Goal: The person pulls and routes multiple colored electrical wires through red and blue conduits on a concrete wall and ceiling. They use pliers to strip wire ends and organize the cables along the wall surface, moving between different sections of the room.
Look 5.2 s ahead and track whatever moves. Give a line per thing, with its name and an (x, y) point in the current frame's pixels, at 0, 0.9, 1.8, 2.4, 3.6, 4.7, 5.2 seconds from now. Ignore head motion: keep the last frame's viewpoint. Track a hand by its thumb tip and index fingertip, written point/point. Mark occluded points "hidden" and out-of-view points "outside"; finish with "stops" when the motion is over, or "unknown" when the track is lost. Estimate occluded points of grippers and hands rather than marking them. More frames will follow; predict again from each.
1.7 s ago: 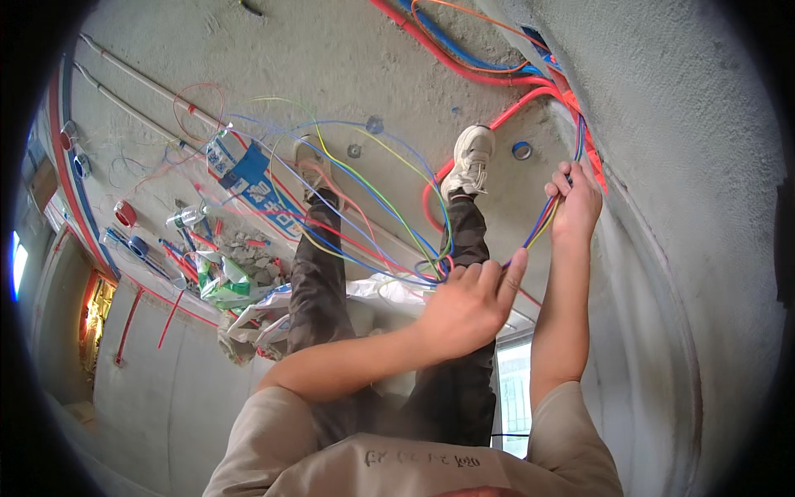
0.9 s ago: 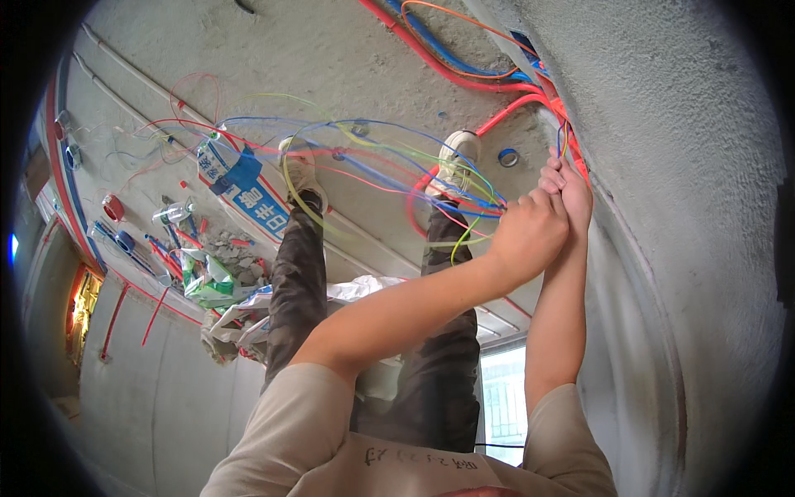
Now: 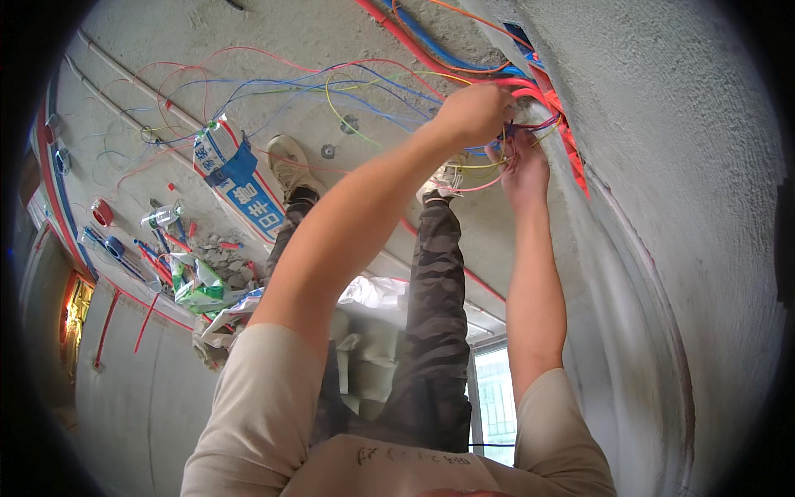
bundle of red, blue and yellow-green electrical wires: (491, 139) (495, 142) (473, 128) (486, 118) (461, 171) (329, 226) (324, 192)
left hand: (506, 110)/(508, 96) (483, 149)/(490, 142) (453, 138)/(452, 124) (515, 167)/(495, 134) (445, 175)/(428, 146) (316, 197)/(329, 197) (209, 234)/(212, 219)
right hand: (520, 133)/(515, 126) (512, 155)/(499, 155) (523, 129)/(509, 122) (499, 145)/(500, 140) (505, 178)/(509, 180) (348, 202)/(339, 200) (544, 86)/(526, 88)

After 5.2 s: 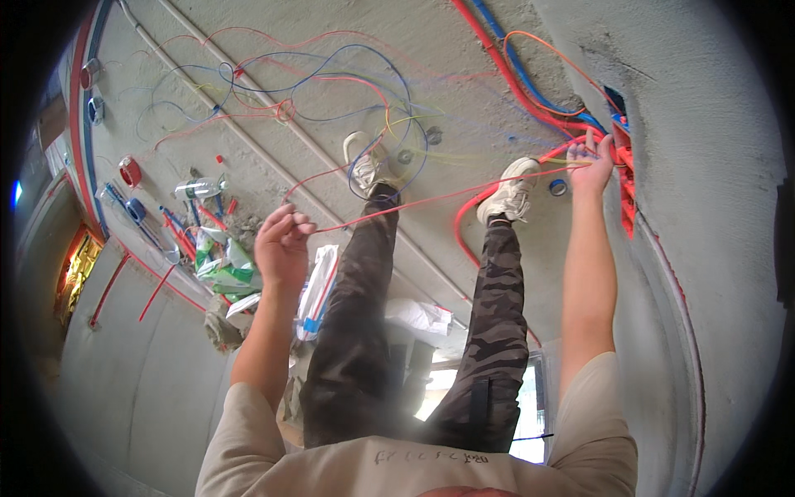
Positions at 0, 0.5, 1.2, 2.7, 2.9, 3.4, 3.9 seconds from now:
bundle of red, blue and yellow-green electrical wires: (422, 199) (412, 247) (87, 387) hidden hidden hidden hidden
left hand: (286, 219)/(290, 205) (463, 296)/(500, 253) (114, 425)/(94, 418) unknown
right hand: (612, 136)/(595, 133) (542, 298)/(527, 306) (143, 422)/(74, 372) unknown

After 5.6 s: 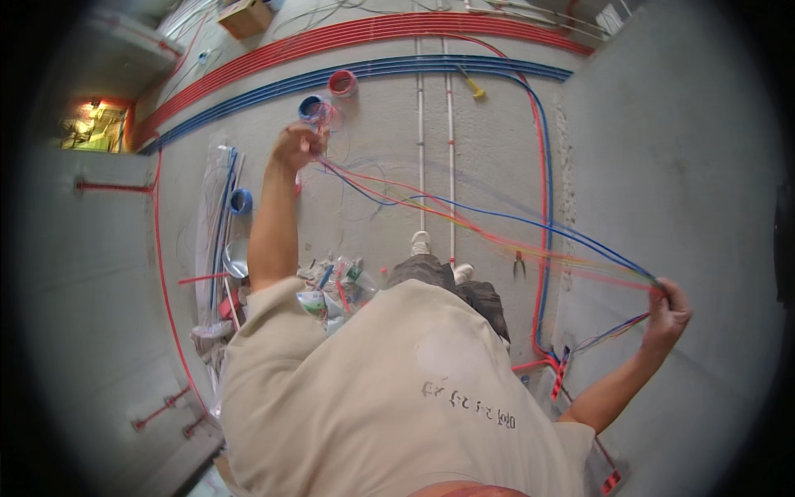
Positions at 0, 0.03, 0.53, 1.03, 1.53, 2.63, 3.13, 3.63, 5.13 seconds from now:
bundle of red, blue and yellow-green electrical wires: (491, 227) (495, 221) (482, 145) (499, 150) (532, 283) (516, 364) (532, 378) (519, 394) (518, 400)
left hand: (301, 114)/(312, 117) (320, 126)/(330, 131) (196, 57)/(198, 53) outside (470, 242)/(527, 207) (513, 296)/(514, 284) (533, 381)/(530, 382) (502, 398)/(508, 394) (506, 405)/(519, 396)
right hand: (654, 288)/(654, 286) (665, 290)/(665, 288) (722, 316)/(725, 308) (681, 324)/(680, 316) (501, 232)/(507, 231) (533, 369)/(530, 364) (541, 385)/(535, 379) (552, 379)/(549, 378) (550, 377)/(554, 373)

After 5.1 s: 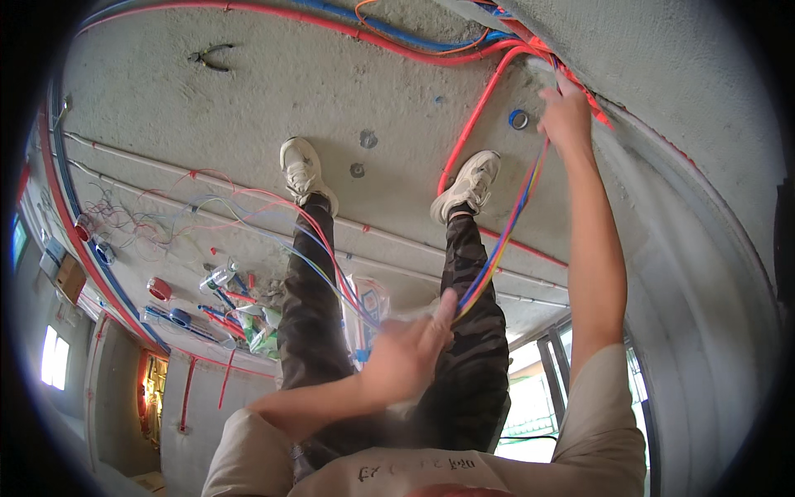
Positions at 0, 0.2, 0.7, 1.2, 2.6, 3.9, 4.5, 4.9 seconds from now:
bundle of red, blue and yellow-green electrical wires: (487, 271) (513, 290) (502, 254) (528, 300) (515, 311) (515, 311) (492, 219) (484, 280)
left hand: (430, 343)/(451, 293) (446, 365)/(478, 317) (460, 310)/(478, 261) (470, 373)/(492, 324) (453, 392)/(480, 350) (439, 397)/(470, 353) (449, 299)/(468, 241) (418, 365)/(448, 313)
right hand: (557, 91)/(559, 70) (571, 102)/(569, 84) (556, 89)/(560, 72) (572, 105)/(576, 85) (571, 106)/(571, 87) (580, 119)/(577, 98) (546, 95)/(541, 81) (566, 87)/(567, 77)

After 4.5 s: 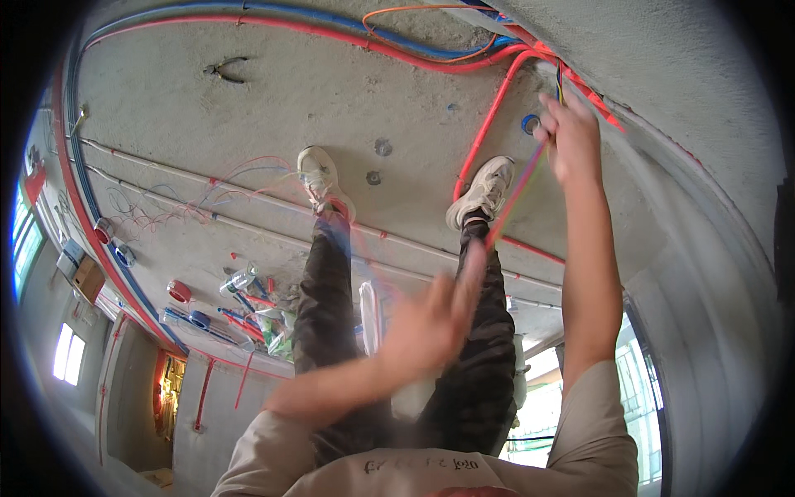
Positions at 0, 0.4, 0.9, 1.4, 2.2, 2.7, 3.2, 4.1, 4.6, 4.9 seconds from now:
bundle of red, blue and yellow-green electrical wires: (499, 226) (492, 286) (515, 322) (473, 182) (493, 283) (482, 214) (486, 323) (478, 233) (521, 254) (506, 182)
left hand: (456, 304)/(474, 248) (425, 369)/(454, 318) (432, 417)/(461, 372) (419, 242)/(437, 190) (443, 366)/(468, 320) (433, 291)/(458, 238) (403, 424)/(418, 386) (431, 287)/(442, 244) (479, 291)/(489, 260) (487, 208)/(478, 209)
right hand: (551, 99)/(546, 85) (572, 90)/(573, 79) (593, 123)/(588, 107) (558, 79)/(552, 73) (561, 120)/(555, 108) (560, 69)/(562, 60) (584, 120)/(576, 103) (570, 91)/(569, 79) (590, 115)/(581, 107) (567, 73)/(565, 70)

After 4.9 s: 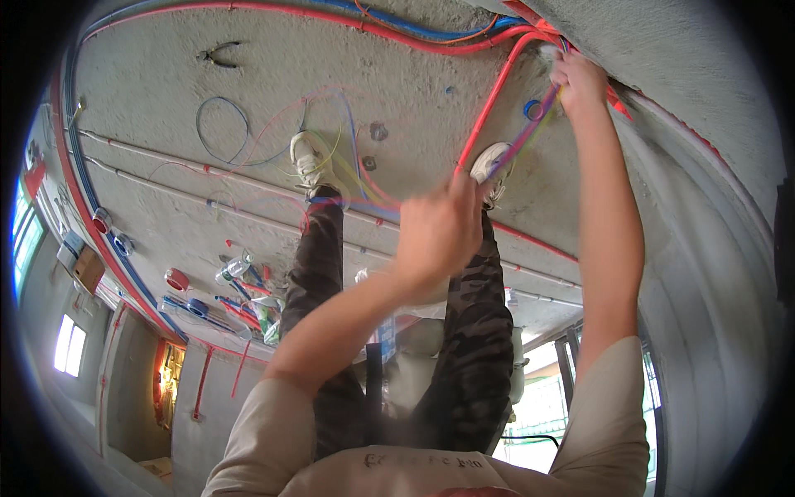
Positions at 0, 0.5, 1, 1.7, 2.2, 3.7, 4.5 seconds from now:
bundle of red, blue and yellow-green electrical wires: (499, 165) (493, 272) (464, 213) (457, 299) (438, 248) (362, 271) (380, 259)
left hand: (477, 192)/(467, 193) (446, 336)/(450, 291) (420, 261)/(429, 229) (394, 378)/(408, 332) (379, 334)/(389, 291) (264, 390)/(250, 364) (238, 414)/(233, 404)
right hand: (563, 52)/(561, 49) (576, 80)/(570, 78) (553, 82)/(550, 83) (562, 78)/(557, 80) (566, 49)/(564, 50) (568, 49)/(566, 47) (569, 61)/(570, 60)

